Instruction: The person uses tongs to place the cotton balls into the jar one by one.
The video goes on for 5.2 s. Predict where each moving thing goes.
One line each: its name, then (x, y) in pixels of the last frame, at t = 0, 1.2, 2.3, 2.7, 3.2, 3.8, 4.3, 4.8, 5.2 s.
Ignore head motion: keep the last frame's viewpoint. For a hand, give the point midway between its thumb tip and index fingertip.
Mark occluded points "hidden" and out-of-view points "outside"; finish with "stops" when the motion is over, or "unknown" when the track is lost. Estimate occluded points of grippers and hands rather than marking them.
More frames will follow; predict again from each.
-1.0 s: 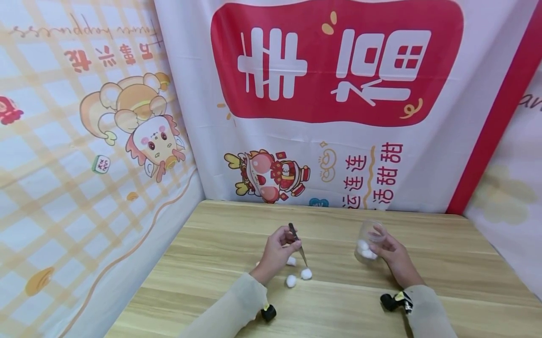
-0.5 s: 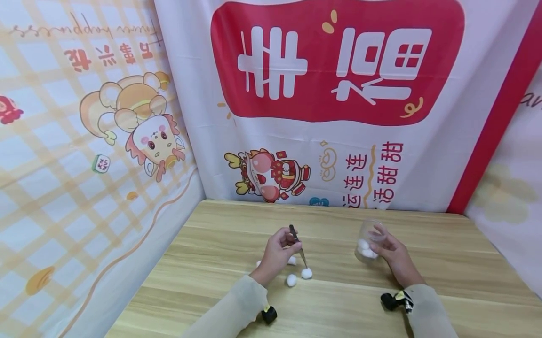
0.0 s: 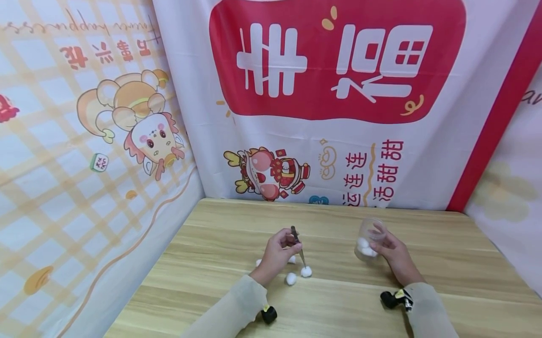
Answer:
metal tweezers: (299, 246) (302, 248) (298, 241) (297, 237) (298, 234) (300, 229) (303, 225) (306, 221) (309, 219)
white cotton ball: (306, 272) (308, 275) (308, 269) (308, 265) (308, 261) (309, 257) (312, 251) (314, 247) (318, 245)
left hand: (296, 239) (300, 243) (294, 235) (294, 232) (295, 228) (296, 224) (299, 218) (302, 214) (305, 211)

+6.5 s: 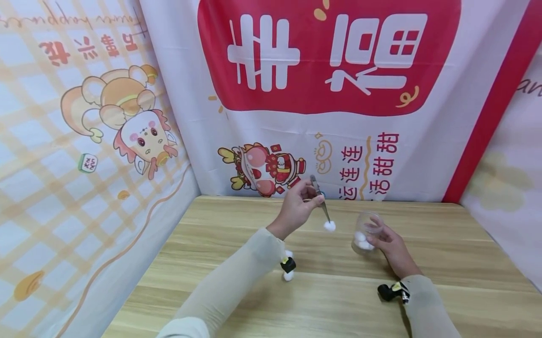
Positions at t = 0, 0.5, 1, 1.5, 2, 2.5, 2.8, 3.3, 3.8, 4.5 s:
metal tweezers: (321, 200) (328, 195) (333, 192) (343, 190) (349, 189) (354, 188) (358, 188) (361, 190) (363, 194) (361, 198)
white cotton ball: (329, 226) (335, 222) (342, 218) (351, 217) (358, 216) (363, 214) (367, 214) (370, 216) (371, 220) (369, 222)
left hand: (318, 193) (324, 188) (330, 185) (340, 184) (345, 184) (351, 181) (355, 182) (358, 184) (358, 187) (357, 191)

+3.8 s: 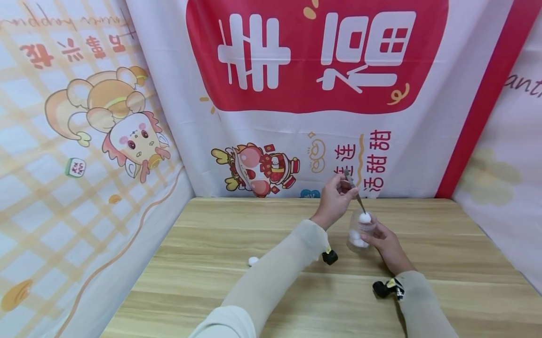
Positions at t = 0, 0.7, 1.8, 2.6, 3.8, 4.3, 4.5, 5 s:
metal tweezers: (356, 192) (354, 196) (346, 198) (339, 196) (328, 208) (319, 213) (315, 215) (309, 218)
white cotton ball: (365, 218) (363, 220) (356, 228) hidden hidden hidden hidden hidden
left hand: (351, 186) (350, 189) (342, 192) (335, 191) (324, 201) (315, 206) (312, 208) (306, 209)

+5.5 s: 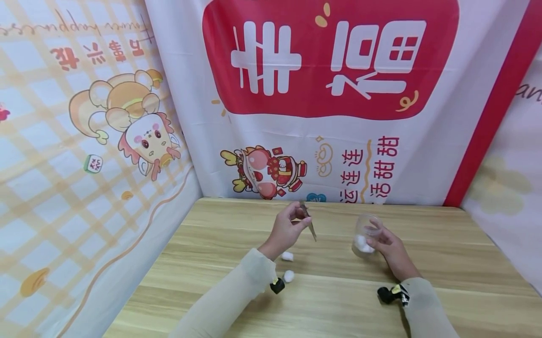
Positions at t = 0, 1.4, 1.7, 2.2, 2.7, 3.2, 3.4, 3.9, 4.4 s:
metal tweezers: (308, 222) (291, 228) (288, 229) (285, 231) (282, 235) (282, 238) (283, 239) (284, 240) (281, 234)
left hand: (305, 214) (289, 221) (287, 222) (282, 224) (279, 228) (280, 231) (281, 232) (282, 233) (279, 228)

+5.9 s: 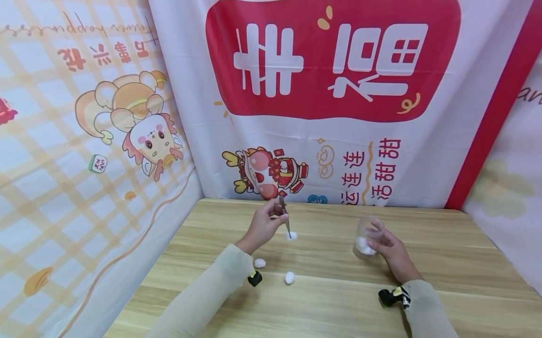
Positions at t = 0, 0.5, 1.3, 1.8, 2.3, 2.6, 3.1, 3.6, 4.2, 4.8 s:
metal tweezers: (285, 217) (291, 212) (303, 205) (311, 204) (319, 202) (325, 201) (335, 202) (345, 203) (354, 202) (361, 201)
white cotton ball: (291, 236) (296, 230) (307, 223) (316, 222) (324, 221) (329, 221) (339, 222) (349, 223) (358, 221) (367, 222)
left hand: (284, 209) (289, 204) (300, 198) (309, 197) (317, 196) (323, 195) (334, 197) (344, 196) (352, 195) (361, 195)

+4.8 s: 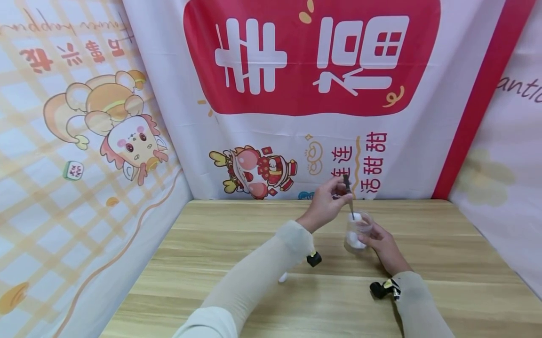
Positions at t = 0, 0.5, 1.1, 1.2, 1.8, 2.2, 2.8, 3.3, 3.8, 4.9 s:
metal tweezers: (349, 197) (355, 196) (354, 200) (354, 200) (351, 202) (351, 202) (346, 200) (345, 199) (336, 202) (314, 214)
white cotton ball: (356, 217) (361, 217) (361, 220) (361, 220) (357, 221) (357, 222) (356, 228) stops
left hand: (349, 190) (353, 191) (353, 195) (352, 195) (349, 195) (349, 196) (344, 193) (341, 193) (333, 195) (311, 206)

